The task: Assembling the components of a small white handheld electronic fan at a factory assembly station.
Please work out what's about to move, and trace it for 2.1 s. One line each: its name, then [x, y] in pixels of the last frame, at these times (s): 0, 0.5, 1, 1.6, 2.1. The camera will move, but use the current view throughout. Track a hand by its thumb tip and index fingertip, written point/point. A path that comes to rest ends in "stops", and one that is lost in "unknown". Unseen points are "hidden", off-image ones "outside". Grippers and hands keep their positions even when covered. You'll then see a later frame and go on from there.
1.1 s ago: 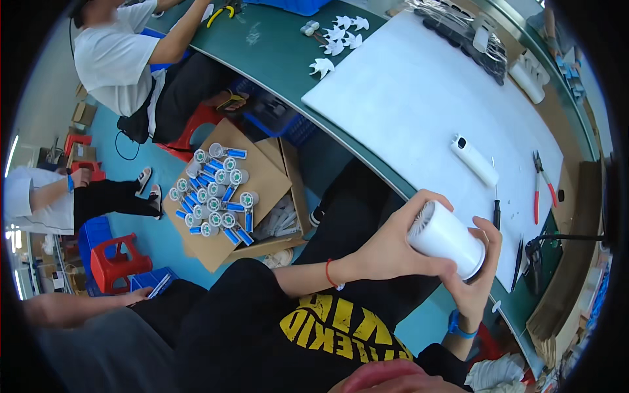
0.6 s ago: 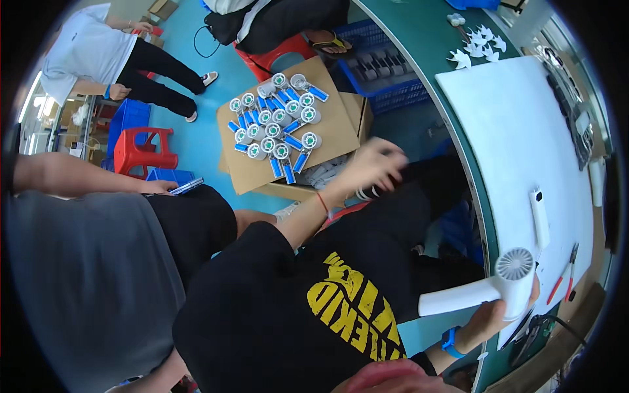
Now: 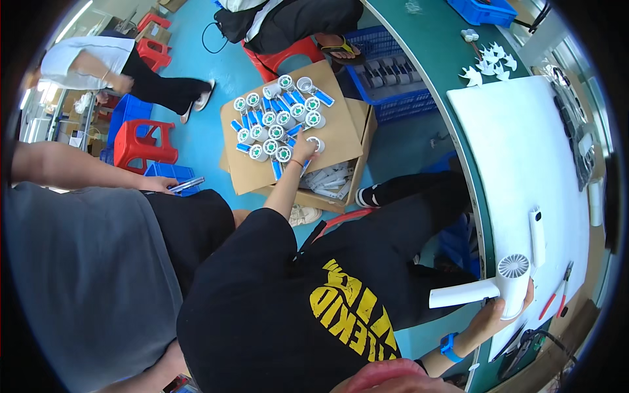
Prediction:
white handheld fan housing: [510, 286] [499, 288] [491, 285] [461, 288] [495, 292]
left hand: [321, 143]/[306, 128] [427, 226]/[425, 198] [435, 242]/[437, 220] [458, 296]/[461, 275] [296, 149]/[288, 140]
right hand: [502, 303]/[528, 280] [490, 303]/[520, 280] [472, 298]/[509, 277] [441, 297]/[478, 277] [484, 304]/[515, 283]

